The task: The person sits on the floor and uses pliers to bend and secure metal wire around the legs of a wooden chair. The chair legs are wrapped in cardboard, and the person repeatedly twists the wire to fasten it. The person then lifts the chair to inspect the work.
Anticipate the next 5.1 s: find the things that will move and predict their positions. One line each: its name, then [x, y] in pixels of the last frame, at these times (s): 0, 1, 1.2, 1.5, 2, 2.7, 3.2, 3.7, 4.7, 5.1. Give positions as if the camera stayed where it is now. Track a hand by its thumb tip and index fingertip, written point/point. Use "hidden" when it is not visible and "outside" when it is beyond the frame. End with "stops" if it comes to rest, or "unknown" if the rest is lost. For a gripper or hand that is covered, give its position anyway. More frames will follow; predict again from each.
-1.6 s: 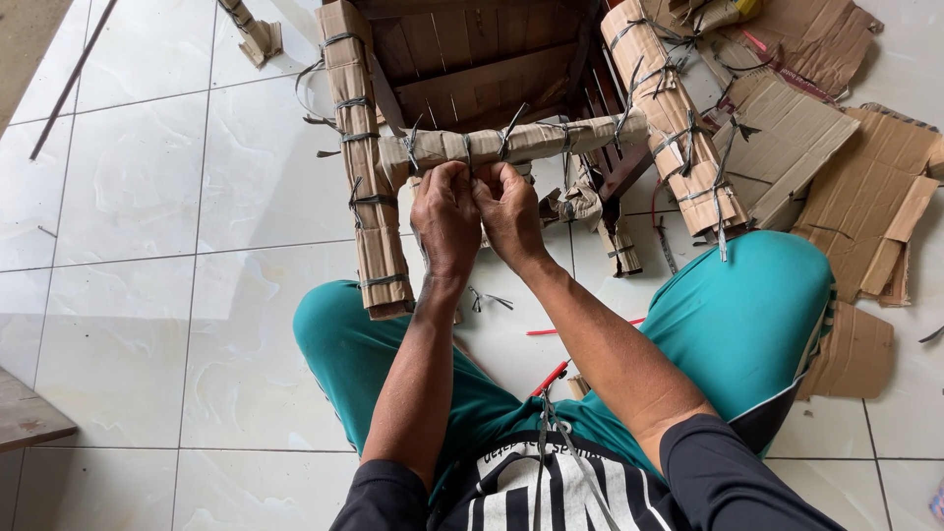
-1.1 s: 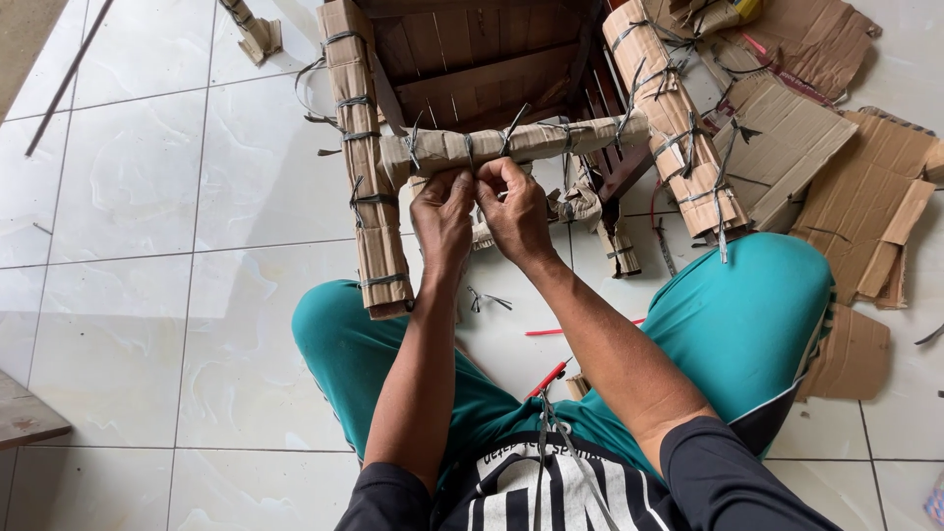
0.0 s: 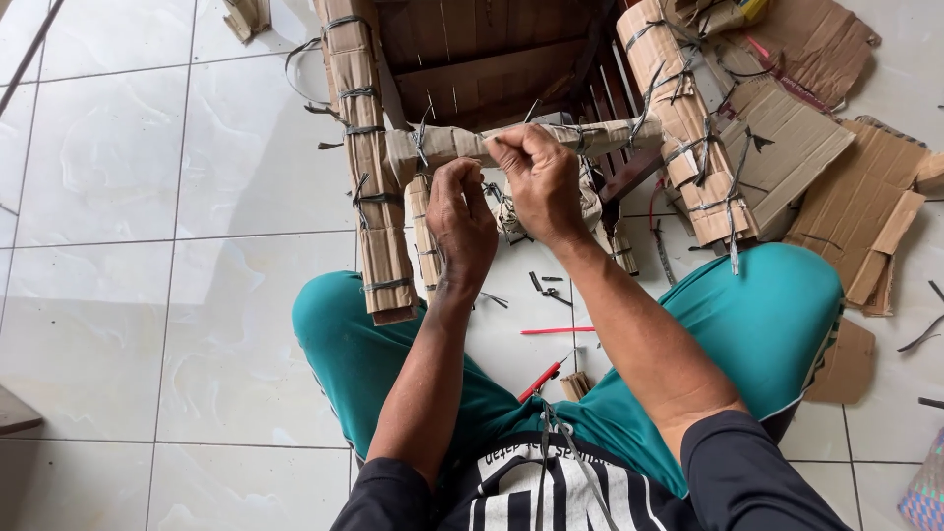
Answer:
thin dark wire tie: [484, 159] [538, 182] [536, 190] [542, 200] [554, 202] [544, 197] [558, 198] [552, 196] [550, 200] [557, 205]
left hand: [469, 172]/[478, 173] [533, 192]/[533, 191] [536, 203]/[540, 193] [535, 198]/[539, 206] [556, 206]/[552, 219] [541, 198]/[546, 202] [558, 210]/[556, 207] [550, 198]/[549, 204] [551, 209]/[550, 210] [562, 221]/[561, 224]
right hand: [490, 142]/[491, 150] [543, 183]/[537, 185] [539, 203]/[546, 211] [544, 207]/[554, 218] [553, 193]/[555, 201] [552, 194]/[550, 192] [569, 198]/[566, 192] [560, 215]/[542, 169] [573, 192]/[565, 197] [566, 202]/[560, 201]

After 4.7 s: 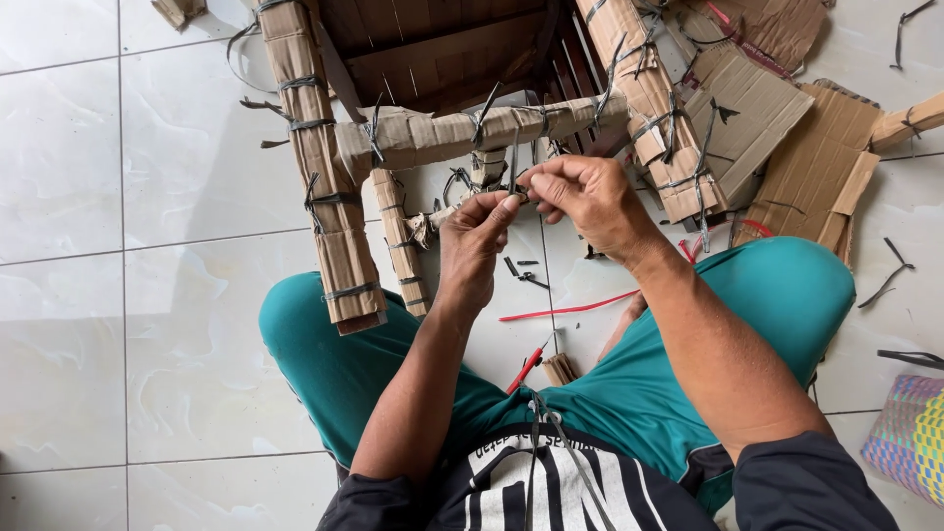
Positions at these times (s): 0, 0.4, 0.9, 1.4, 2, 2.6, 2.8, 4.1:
thin dark wire tie: [515, 186] [523, 191] [516, 198] [495, 184] [438, 145] [447, 136] [445, 138] [428, 123]
left hand: [516, 195]/[516, 196] [529, 207]/[529, 210] [511, 203]/[516, 204] [470, 192]/[472, 188] [420, 169]/[412, 176] [447, 156]/[438, 169] [458, 163]/[458, 173] [429, 151]/[424, 137]
right hand: [537, 176]/[530, 181] [531, 187]/[525, 187] [526, 198]/[521, 198] [538, 176]/[533, 181] [433, 87]/[443, 91] [446, 132]/[443, 137] [448, 131]/[448, 135] [434, 134]/[436, 135]

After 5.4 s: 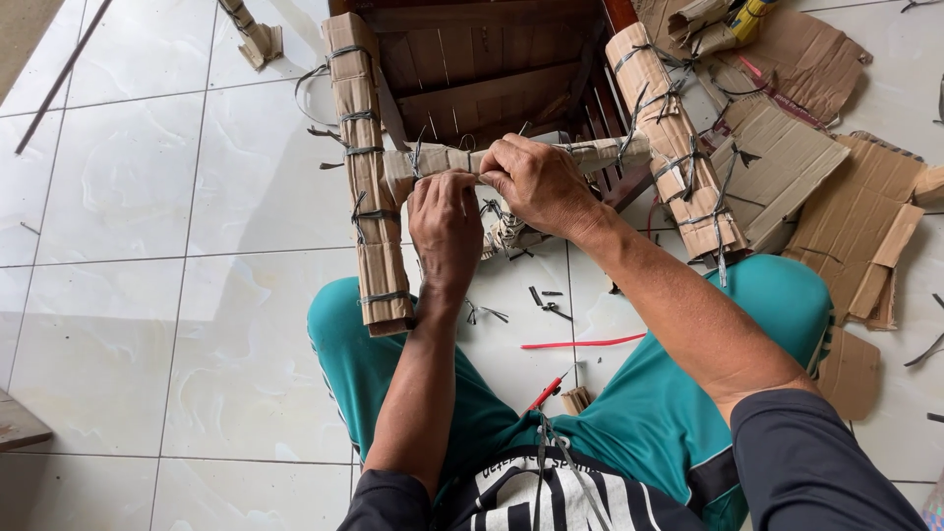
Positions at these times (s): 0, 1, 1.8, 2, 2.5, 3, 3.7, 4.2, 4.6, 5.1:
thin dark wire tie: [472, 165] [468, 164] [458, 177] [453, 175] [471, 186] [463, 171] [473, 167] [451, 164] [438, 165] [448, 173]
left hand: [465, 183]/[473, 187] [462, 188]/[470, 208] [457, 188]/[456, 190] [446, 192]/[443, 188] [468, 218]/[478, 225] [462, 201]/[468, 204] [475, 171]/[473, 159] [461, 169]/[461, 165] [452, 174]/[418, 156] [470, 197]/[428, 168]
right hand: [482, 174]/[491, 177] [479, 184]/[458, 172] [448, 136]/[455, 156] [450, 117]/[458, 141] [447, 117]/[469, 132] [441, 107]/[446, 133] [474, 143]/[480, 158] [463, 160]/[451, 156] [459, 176]/[445, 172] [458, 179]/[453, 176]

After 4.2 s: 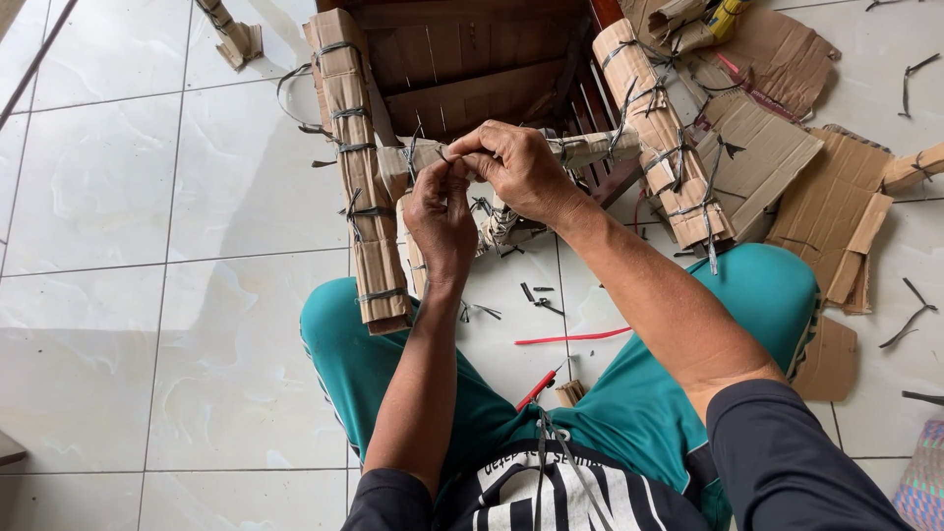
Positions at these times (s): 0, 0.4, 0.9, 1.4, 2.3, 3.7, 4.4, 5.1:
thin dark wire tie: [448, 158] [434, 159] [445, 167] [464, 152] [449, 166] [458, 164] [464, 181] [465, 185]
left hand: [458, 163]/[457, 159] [449, 168]/[415, 150] [466, 191]/[425, 163] [457, 188]/[424, 170] [451, 185]/[416, 168] [459, 175]/[459, 169] [472, 189]/[463, 180] [466, 215]/[472, 233]
right hand: [460, 153]/[448, 150] [457, 170]/[442, 165] [455, 172]/[450, 169] [457, 170]/[452, 172] [452, 178]/[449, 177] [466, 161]/[464, 163] [464, 169]/[468, 178] [458, 143]/[474, 153]

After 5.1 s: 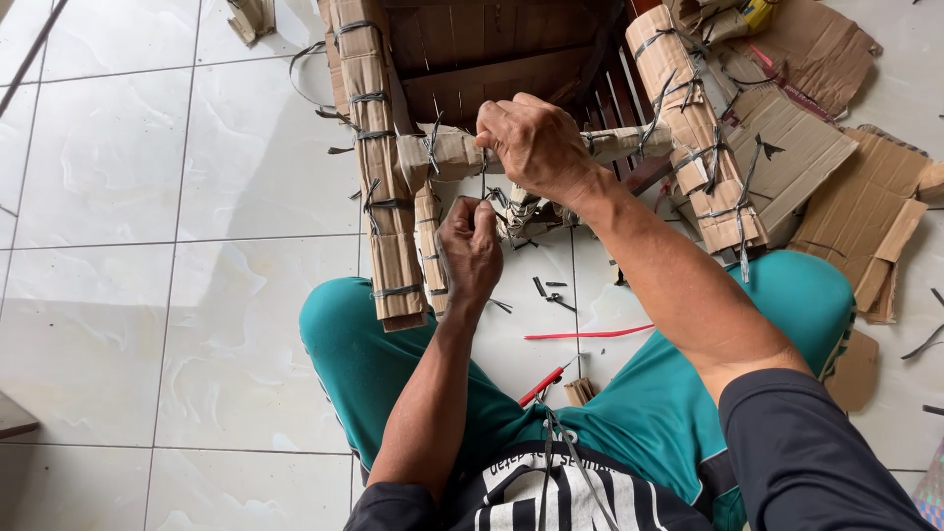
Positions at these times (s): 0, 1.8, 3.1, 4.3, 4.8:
dark wooden chair with cardboard-wrapped legs: [515, 89] [515, 89] [523, 112] [512, 92] [522, 97]
thin dark wire tie: [484, 174] [479, 149] stops
right hand: [478, 129]/[495, 139] [597, 255]/[585, 249] [661, 161]/[737, 121] [677, 177]/[722, 150] [677, 203]/[731, 172]

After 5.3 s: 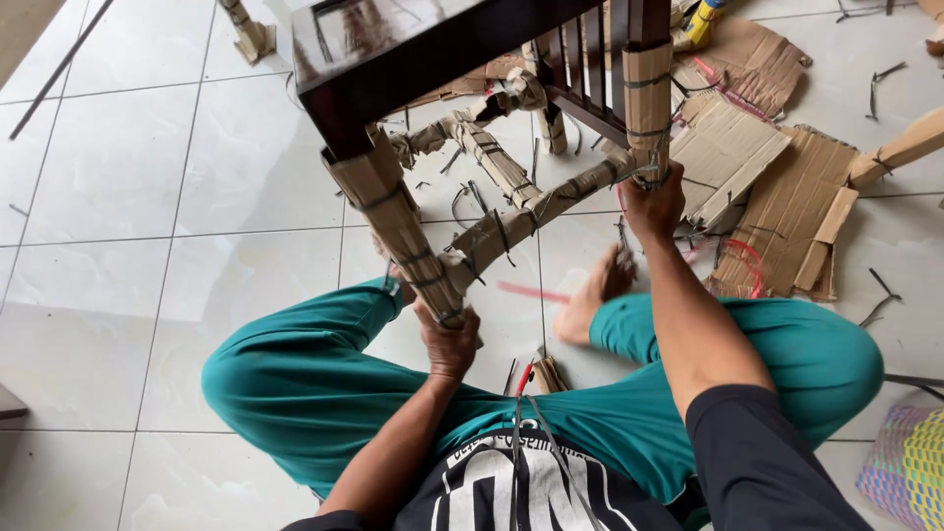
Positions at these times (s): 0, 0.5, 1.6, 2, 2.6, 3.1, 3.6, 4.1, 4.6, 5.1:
dark wooden chair with cardboard-wrapped legs: [487, 81] [496, 104] [461, 128] [511, 105] [511, 90] [509, 99] [501, 112] [499, 103] [492, 92] [498, 40]
red utility knife: [525, 378] [525, 378] [525, 378] [525, 378] [525, 378] [525, 378] [530, 384] [538, 379] [604, 300] [572, 124]
left hand: [470, 307]/[431, 291] [468, 287]/[417, 286] [384, 329]/[379, 310] [338, 161]/[377, 149] [430, 166]/[428, 153] [442, 181]/[436, 180] [441, 183]/[442, 188] [444, 186]/[444, 190] [445, 189]/[440, 189] [346, 248]/[330, 232]
right hand: [630, 174]/[659, 164] [607, 194]/[633, 186] [648, 184]/[640, 167] [666, 135]/[708, 89] [712, 56]/[733, 43] [598, 271]/[596, 272] [534, 397]/[540, 376] [529, 392]/[538, 374] [592, 302]/[606, 280] [567, 102]/[551, 85]

